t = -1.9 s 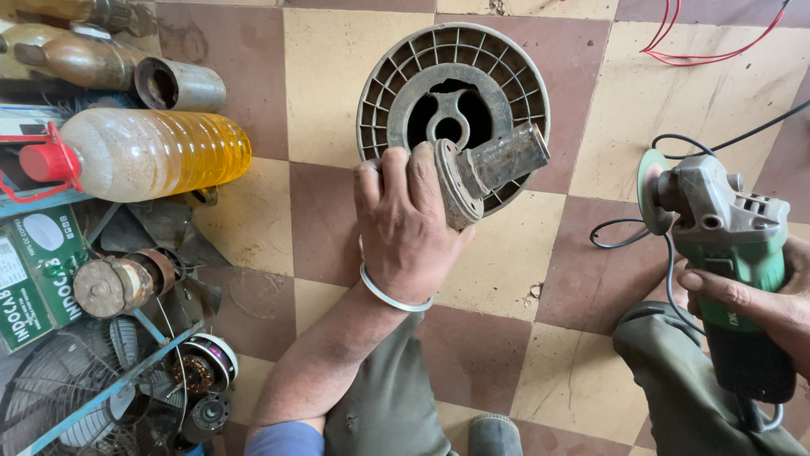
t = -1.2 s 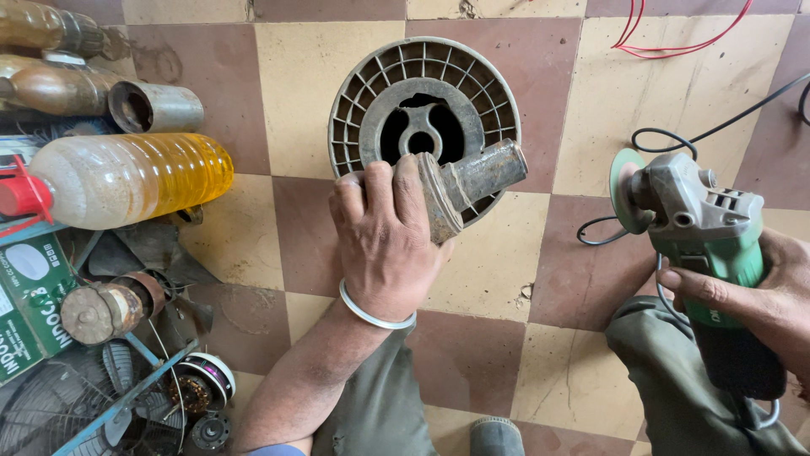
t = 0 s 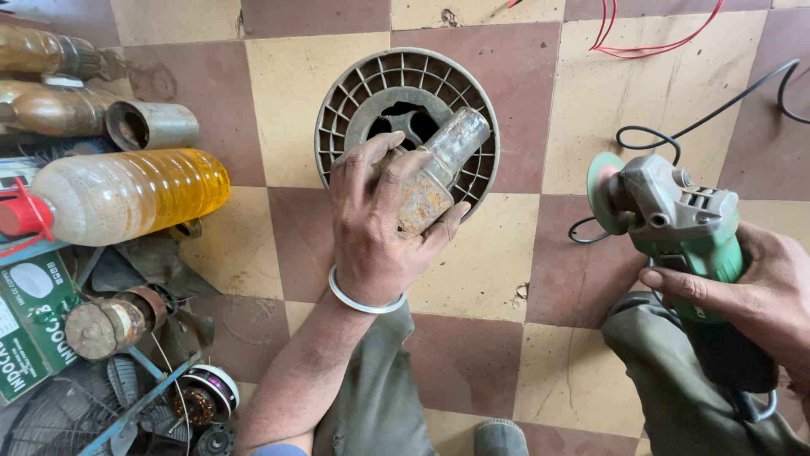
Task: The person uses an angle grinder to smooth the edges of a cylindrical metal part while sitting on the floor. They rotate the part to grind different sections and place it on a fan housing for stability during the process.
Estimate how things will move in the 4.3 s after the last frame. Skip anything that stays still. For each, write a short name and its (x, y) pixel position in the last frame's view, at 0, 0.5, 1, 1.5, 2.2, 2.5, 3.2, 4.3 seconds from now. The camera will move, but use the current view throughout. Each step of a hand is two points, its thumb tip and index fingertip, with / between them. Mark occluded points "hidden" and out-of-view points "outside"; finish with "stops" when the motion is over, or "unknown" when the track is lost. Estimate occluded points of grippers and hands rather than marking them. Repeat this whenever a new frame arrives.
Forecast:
green angle grinder: (691, 256) (689, 251) (686, 253) (679, 252) (665, 186) (666, 172) hidden hidden
rusty metal cup-shaped housing with side pipe: (433, 177) (422, 177) (421, 179) (423, 178) (275, 255) (291, 260) stops
rusty flanged metal tube: hidden hidden hidden hidden (330, 398) (330, 398) (330, 398) (267, 381)
left hand: (462, 210)/(425, 154) (458, 225)/(369, 151) (446, 227)/(373, 167) (450, 218)/(376, 158) (318, 258)/(254, 233) (326, 258)/(275, 235) (334, 284)/(260, 252) (251, 392)/(293, 347)
right hand: (648, 284)/(670, 254) (649, 278)/(671, 254) (642, 279)/(666, 251) (641, 280)/(661, 254) (640, 246)/(654, 227) (640, 235)/(655, 215) (614, 221)/(629, 199) (528, 222)/(543, 197)

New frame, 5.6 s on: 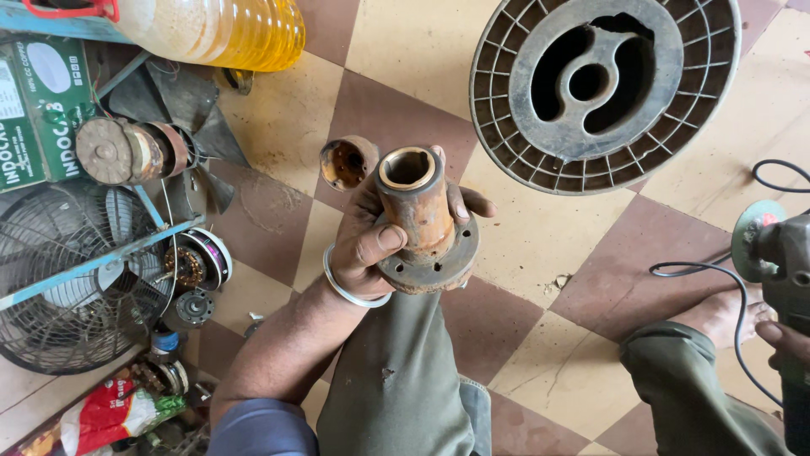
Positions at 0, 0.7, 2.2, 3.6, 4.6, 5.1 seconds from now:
green angle grinder: (792, 272) (786, 275) (767, 275) (761, 299) (768, 302) (781, 315)
rusty flanged metal tube: (420, 222) (422, 216) (403, 249) (404, 271) (363, 198) (308, 242)
left hand: (396, 239)/(437, 157) (438, 234)/(424, 174) (370, 237)/(436, 243) (360, 277)/(442, 264) (346, 201)/(387, 177) (326, 220)/(311, 234)
right hand: (718, 309)/(740, 306) (718, 308)/(743, 301) (701, 303)/(733, 291) (698, 315)/(723, 320) (702, 323)/(728, 304) (717, 340)/(759, 326)

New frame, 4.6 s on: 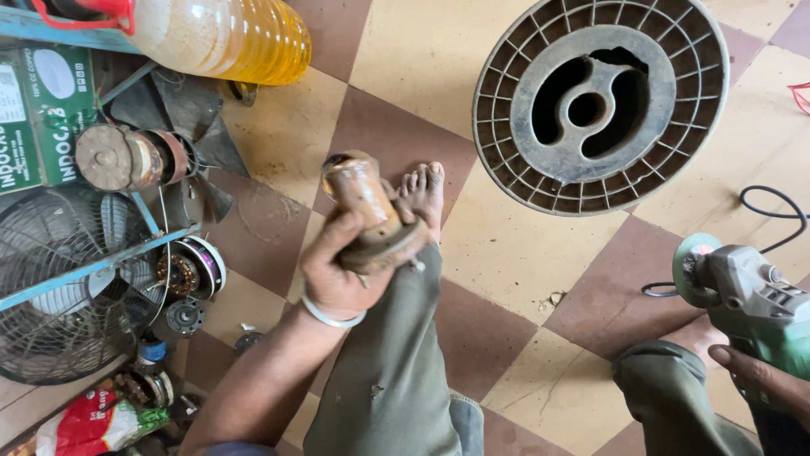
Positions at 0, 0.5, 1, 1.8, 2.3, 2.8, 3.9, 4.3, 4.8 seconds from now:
green angle grinder: (757, 324) (769, 337) (743, 319) (732, 312) (719, 322) (712, 317) (670, 266) (599, 144) (537, 162)
rusty flanged metal tube: (371, 215) (307, 254) (297, 264) (308, 266) stops
grey ribbed plastic spool (fan housing): (594, 106) (594, 106) (594, 106) (594, 106) (594, 106) (587, 101) outside stops
left hand: (350, 216)/(390, 193) (325, 232)/(309, 245) (336, 266)/(329, 254) (369, 226)/(349, 223) (425, 235)/(411, 229) (487, 180)/(505, 179) (385, 105)/(409, 118) (469, 173)/(471, 182) (538, 233)/(529, 220)
right hand: (693, 343)/(718, 325) (708, 361)/(748, 347) (660, 331)/(698, 326) (660, 332)/(692, 313) (671, 348)/(716, 330) (666, 346)/(706, 326) (636, 265)/(636, 260) (597, 102)/(554, 111) (539, 141)/(497, 120)

